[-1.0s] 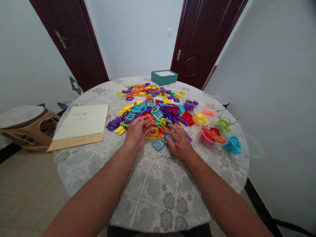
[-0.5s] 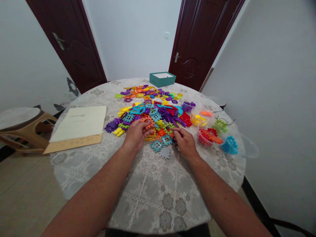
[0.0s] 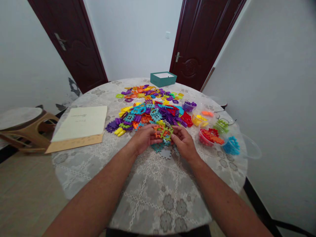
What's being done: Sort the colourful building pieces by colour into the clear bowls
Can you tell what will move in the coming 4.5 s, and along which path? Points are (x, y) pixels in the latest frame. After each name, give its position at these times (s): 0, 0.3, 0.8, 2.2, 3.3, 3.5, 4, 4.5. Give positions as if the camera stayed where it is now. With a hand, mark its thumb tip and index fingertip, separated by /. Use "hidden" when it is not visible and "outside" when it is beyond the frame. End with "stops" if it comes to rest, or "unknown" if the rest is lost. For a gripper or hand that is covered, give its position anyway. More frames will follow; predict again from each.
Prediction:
orange lattice piece: (159, 131) (156, 130) (144, 122) (140, 122) (139, 123) (138, 122) (139, 122) (142, 123)
lime green arch piece: (166, 134) (167, 138) (161, 148) stops
yellow frame piece: (151, 136) (151, 136) (151, 136) (147, 139) stops
left hand: (158, 133)/(160, 127) (157, 130)/(157, 125) (142, 120)/(140, 117) (140, 122)/(138, 117) (137, 121)/(136, 117) (137, 123)/(136, 117) (138, 122)/(137, 117) (142, 122)/(140, 118)
right hand: (171, 135)/(171, 129) (172, 136)/(170, 132) (172, 135)/(167, 133) (160, 135)/(157, 134) (160, 132)/(157, 131) (155, 135)/(150, 130) (154, 136)/(154, 131) (157, 128)/(156, 127)

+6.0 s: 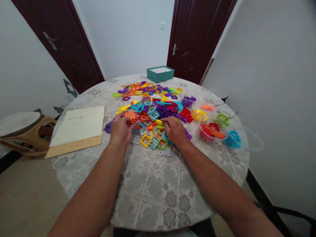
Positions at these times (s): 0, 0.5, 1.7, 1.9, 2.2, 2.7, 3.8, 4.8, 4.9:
solid orange square piece: (131, 116) (134, 119) (136, 120) (143, 123) (148, 128) (148, 132) stops
red frame piece: hidden hidden hidden hidden hidden (162, 119) (162, 132) (153, 125) (152, 127)
left hand: (132, 120)/(127, 111) (134, 120)/(131, 114) (136, 119)/(133, 114) (143, 123)/(144, 117) (146, 125)/(147, 119) (146, 120)/(147, 116) (160, 133)/(160, 134) (155, 126)/(155, 125) (154, 126)/(155, 124)
right hand: (166, 123)/(162, 121) (169, 126)/(166, 124) (169, 124)/(173, 116) (164, 124)/(167, 117) (169, 120)/(166, 115) (164, 122)/(162, 114) (180, 125)/(179, 121) (165, 124)/(161, 118) (161, 128)/(156, 122)

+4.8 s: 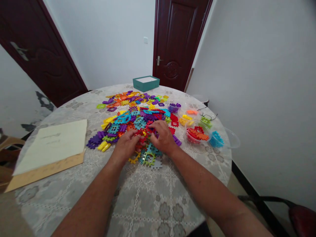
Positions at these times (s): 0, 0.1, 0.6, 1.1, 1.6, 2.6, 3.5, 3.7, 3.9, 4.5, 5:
red frame piece: (141, 135) (140, 137) (140, 135) (123, 131) (127, 131) hidden hidden hidden hidden hidden hidden
solid red square piece: hidden (171, 131) (171, 131) hidden hidden (134, 131) (127, 131) (125, 132) (124, 131) (124, 132) (131, 133)
red square piece: hidden hidden (175, 122) (175, 122) (175, 122) (175, 122) hidden hidden hidden hidden (156, 120)
left hand: (143, 136)/(143, 134) (142, 136)/(143, 134) (140, 135)/(140, 131) (118, 130)/(120, 125) (124, 132)/(125, 128) (134, 131)/(134, 129) (125, 130)/(130, 127) (123, 131)/(126, 126) (123, 132)/(125, 126) (123, 133)/(124, 127) (131, 132)/(133, 128)
right hand: (154, 133)/(148, 127) (149, 137)/(144, 132) (154, 135)/(147, 127) (170, 132)/(170, 130) (170, 126)/(168, 124) (140, 140)/(136, 140) (170, 130)/(171, 128) (171, 130)/(170, 128) (170, 131)/(171, 130) (170, 130)/(171, 126) (160, 125)/(159, 124)

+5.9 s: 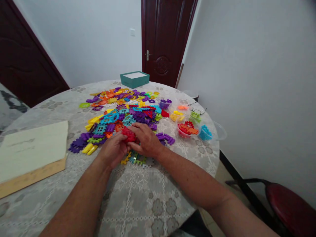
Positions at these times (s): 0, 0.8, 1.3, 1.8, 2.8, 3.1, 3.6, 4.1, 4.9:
solid red square piece: (128, 136) (147, 128) (196, 116) (188, 124) hidden hidden hidden hidden hidden
red square piece: (128, 134) (147, 126) (196, 115) (188, 123) (185, 125) (185, 125) (188, 124) stops
solid blue square piece: hidden hidden hidden hidden hidden hidden hidden (155, 108) (150, 118)
left hand: (129, 137)/(129, 132) (128, 133)/(129, 129) (117, 129)/(117, 127) (117, 130)/(116, 127) (118, 130)/(118, 128) (118, 130)/(118, 129) (118, 131)/(119, 129) (121, 133)/(123, 132) (131, 137)/(132, 135)
right hand: (128, 144)/(126, 128) (148, 134)/(144, 120) (197, 121)/(191, 110) (198, 123)/(190, 118) (190, 126)/(186, 123) (188, 124)/(187, 120) (151, 113)/(154, 110) (153, 108)/(159, 110) (150, 122)/(151, 119)

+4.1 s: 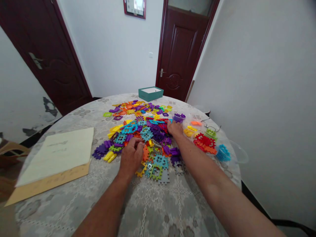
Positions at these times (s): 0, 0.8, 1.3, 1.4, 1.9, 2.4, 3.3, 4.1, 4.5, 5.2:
solid blue square piece: (170, 121) (166, 131) (150, 141) (150, 143) (157, 144) (151, 147) (124, 140) (132, 139) (141, 140) (142, 144)
teal lattice pieces: hidden hidden hidden hidden hidden hidden (138, 139) (153, 133) (150, 141) (150, 143)
left hand: (142, 143)/(143, 143) (150, 148)/(150, 146) (144, 146)/(145, 142) (144, 145)/(144, 143) (142, 144)/(141, 141) (152, 144)/(148, 141) (125, 140)/(122, 136) (133, 141)/(131, 133) (142, 142)/(141, 133) (148, 142)/(144, 135)
right hand: (169, 121)/(174, 124) (166, 135)/(167, 132) (156, 147)/(153, 138) (157, 148)/(154, 137) (160, 151)/(155, 139) (156, 152)/(151, 141) (147, 146)/(140, 137) (154, 137)/(154, 133) (152, 141)/(150, 135) (156, 137)/(154, 132)

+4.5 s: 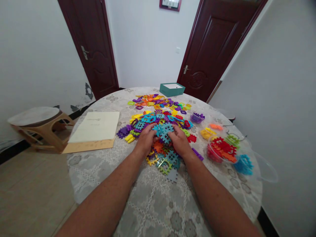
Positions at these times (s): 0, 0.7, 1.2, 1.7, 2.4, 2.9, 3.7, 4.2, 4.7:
teal lattice pieces: (166, 132) (166, 134) (164, 133) (159, 132) (159, 134) (160, 131) (142, 124) (145, 125) (146, 126)
right hand: (168, 133)/(166, 127) (173, 130)/(170, 125) (168, 133)/(169, 129) (160, 138)/(160, 127) (154, 141)/(161, 124) (165, 134)/(165, 124) (177, 128)/(174, 125) (190, 123)/(188, 117) (180, 123)/(179, 117)

